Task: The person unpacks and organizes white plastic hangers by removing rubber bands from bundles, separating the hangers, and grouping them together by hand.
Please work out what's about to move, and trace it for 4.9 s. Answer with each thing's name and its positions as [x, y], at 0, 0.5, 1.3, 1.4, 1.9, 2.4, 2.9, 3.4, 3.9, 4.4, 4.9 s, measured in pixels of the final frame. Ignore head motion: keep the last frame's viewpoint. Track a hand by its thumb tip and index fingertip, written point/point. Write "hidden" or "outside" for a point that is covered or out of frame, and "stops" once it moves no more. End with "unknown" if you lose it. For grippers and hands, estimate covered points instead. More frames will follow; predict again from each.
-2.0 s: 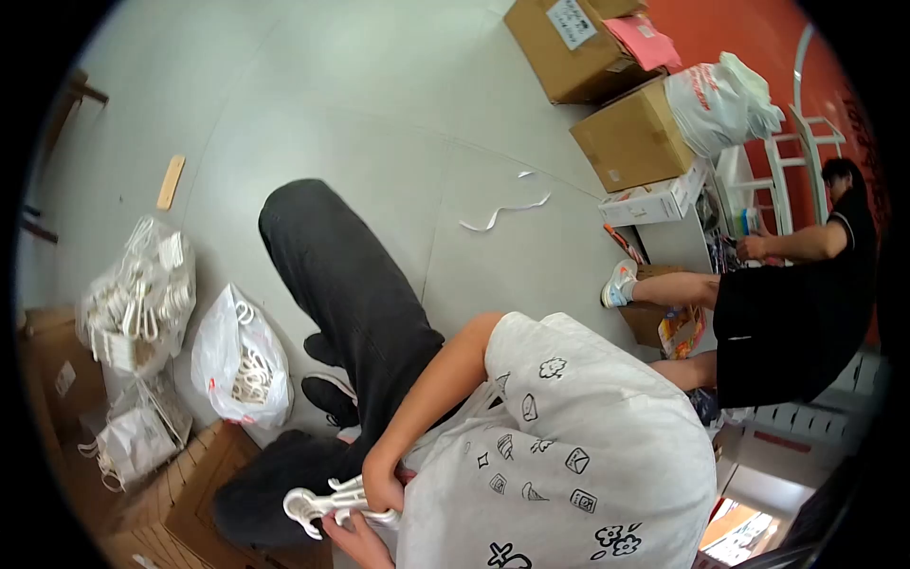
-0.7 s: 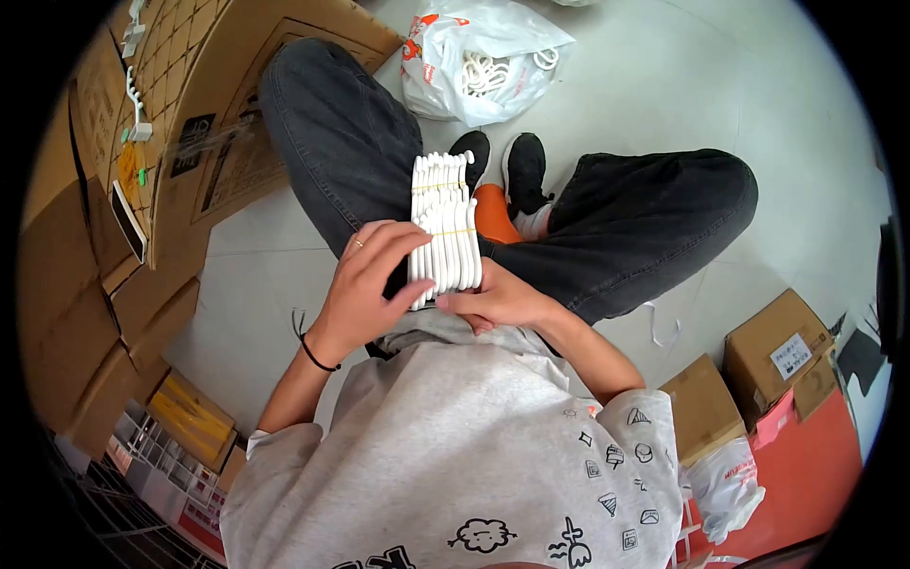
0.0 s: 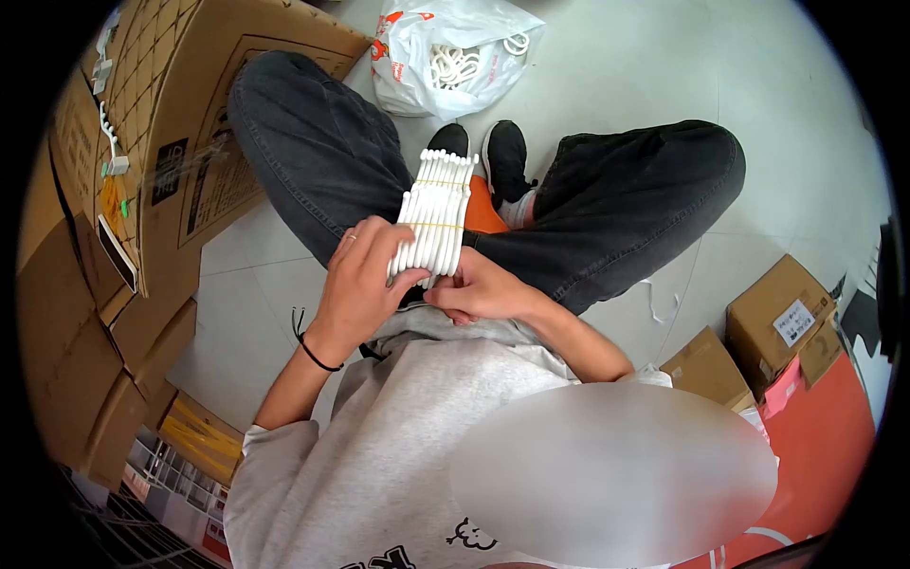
bundle of white plastic hangers: [434, 218] [444, 219] [581, 278] [576, 282] [566, 315] [597, 315] [589, 325] [586, 319] [622, 382] [652, 366] [684, 375]
left hand: [421, 277]/[410, 254] [418, 292]/[423, 262] [528, 299]/[526, 275] [529, 300]/[523, 274] [559, 304]/[558, 293] [607, 291]/[593, 277] [611, 301]/[591, 282] [605, 296]/[582, 274] [656, 381]/[626, 361] [681, 355]/[662, 341] [703, 366]/[696, 357]
right hand: [432, 294]/[413, 282] [429, 314]/[421, 312] [502, 323]/[497, 335] [499, 319]/[492, 333] [503, 328]/[495, 343] [543, 340]/[530, 352] [540, 341]/[526, 355] [534, 345]/[525, 360] [567, 408]/[551, 414] [616, 381]/[592, 394] [659, 383]/[631, 398]

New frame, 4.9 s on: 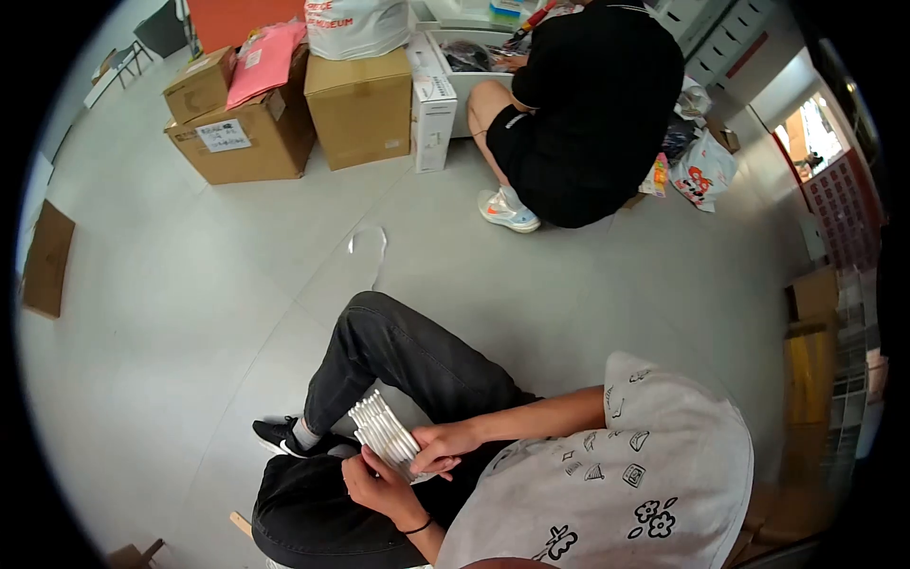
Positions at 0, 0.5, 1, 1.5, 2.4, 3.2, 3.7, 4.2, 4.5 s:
bundle of white plastic hangers: [384, 434] [383, 438] [385, 424] [379, 428] [383, 431] [384, 436] [380, 422] [263, 447] [372, 497]
left hand: [362, 450]/[370, 463] [347, 457]/[358, 467] [363, 445]/[367, 452] [367, 444]/[368, 451] [371, 450]/[372, 461] [365, 452]/[373, 464] [352, 503]/[358, 494] [294, 511]/[311, 463] [372, 539]/[368, 486]
right hand: [415, 469]/[446, 463] [399, 477]/[428, 472] [402, 458]/[429, 457] [406, 470]/[432, 468] [412, 479]/[434, 475] [419, 486]/[442, 480] [389, 417]/[413, 427] [321, 498]/[346, 495] [426, 527]/[430, 527]

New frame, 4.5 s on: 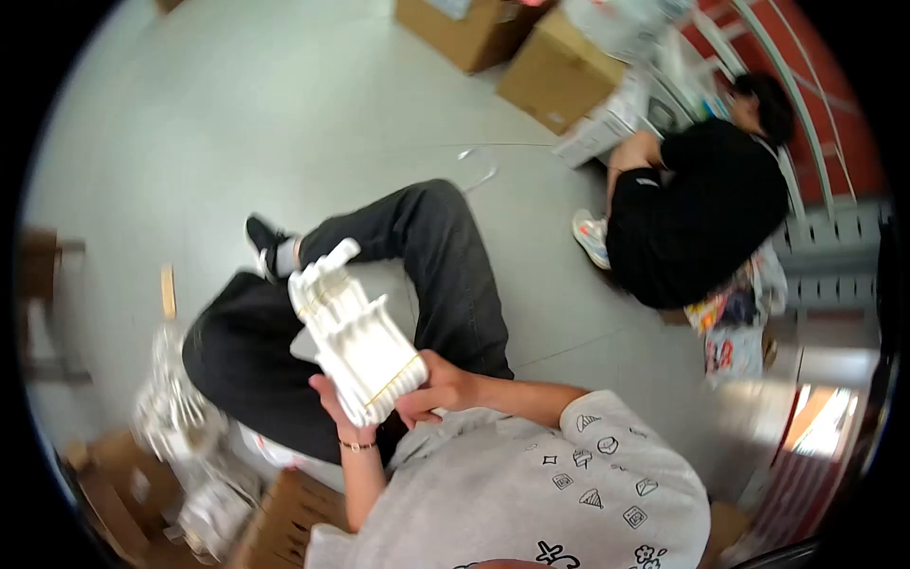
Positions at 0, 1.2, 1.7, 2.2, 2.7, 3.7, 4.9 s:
bundle of white plastic hangers: [355, 339] [340, 359] [337, 363] [301, 357] [306, 363] [332, 348] [300, 360]
left hand: [309, 379]/[344, 331] [316, 387]/[327, 348] [313, 380]/[330, 343] [295, 379]/[290, 343] [323, 373]/[295, 351] [361, 381]/[324, 335] [303, 383]/[298, 345]
right hand: [395, 403]/[392, 407] [476, 393]/[474, 396] [390, 417]/[355, 411] [404, 283]/[377, 269] [349, 364]/[337, 300] [362, 368]/[336, 333] [362, 382]/[362, 373]

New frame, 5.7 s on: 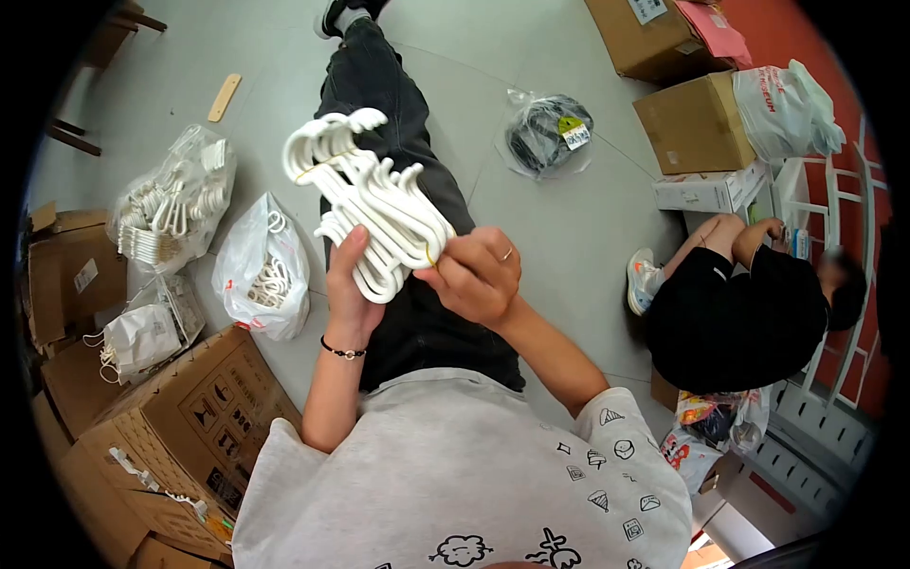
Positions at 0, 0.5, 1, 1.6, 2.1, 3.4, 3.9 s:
bundle of white plastic hangers: [367, 208] [357, 214] [361, 207] [389, 217] [343, 202] [415, 167] [418, 150]
left hand: [360, 230]/[375, 203] [319, 228]/[356, 201] [311, 240]/[342, 208] [332, 230]/[372, 202] [332, 236]/[339, 203] [393, 195]/[395, 184] [345, 185]/[336, 205]
right hand: [417, 263]/[441, 262] [417, 277]/[425, 258] [435, 266]/[442, 257] [459, 281]/[466, 277] [474, 256]/[484, 202] [425, 171]/[398, 164] [436, 147]/[402, 151]

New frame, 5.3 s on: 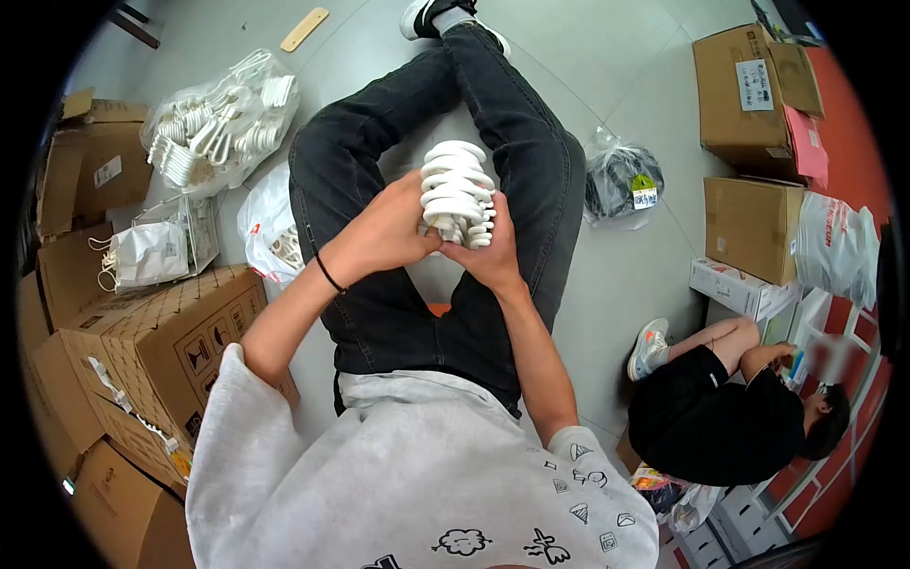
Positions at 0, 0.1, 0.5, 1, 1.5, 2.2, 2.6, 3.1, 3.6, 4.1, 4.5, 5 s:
bundle of white plastic hangers: [458, 199] [458, 203] [486, 200] [496, 201] [501, 192] [495, 186] [447, 194] [454, 227] [469, 245] [442, 263] [447, 253] [464, 240]
left hand: [445, 225]/[458, 190] [441, 226]/[454, 194] [420, 198]/[429, 196] [447, 271]/[458, 244] [460, 253]/[464, 245] [467, 231]/[450, 182] [427, 222]/[436, 184] [446, 289]/[458, 213] [479, 273]/[456, 178] [423, 254]/[448, 232] [431, 250]/[446, 222] [451, 276]/[457, 202]
right hand: [433, 247]/[467, 192] [435, 249]/[470, 196] [503, 221]/[487, 190] [519, 209]/[479, 186] [544, 191]/[490, 164] [501, 202]/[491, 170] [545, 185]/[550, 162] [475, 207]/[475, 186] [490, 224]/[510, 231] [566, 232]/[561, 241] [481, 230]/[507, 148] [467, 257]/[490, 176]

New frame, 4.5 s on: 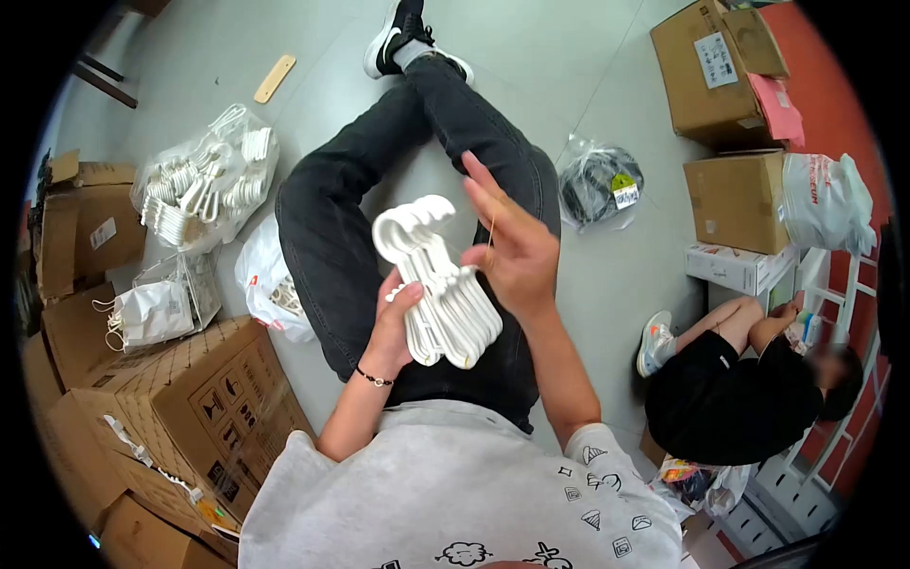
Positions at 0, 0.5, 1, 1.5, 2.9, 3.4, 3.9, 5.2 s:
bundle of white plastic hangers: [434, 284] [445, 270] [464, 316] [438, 288] [438, 243] [417, 254] [409, 236] [452, 233]
left hand: [417, 284]/[429, 255] [441, 306]/[434, 236] [447, 333]/[462, 254] [438, 287]/[428, 236] [375, 239]/[405, 219] [430, 236]/[421, 209] [408, 198]/[402, 187] [437, 285]/[435, 267]
right hand: [455, 261]/[469, 180] [450, 287]/[460, 207] [468, 288]/[492, 274] [464, 267]/[455, 245] [483, 258]/[479, 235] [469, 259]/[435, 251] [448, 306]/[463, 264] [454, 283]/[445, 271]

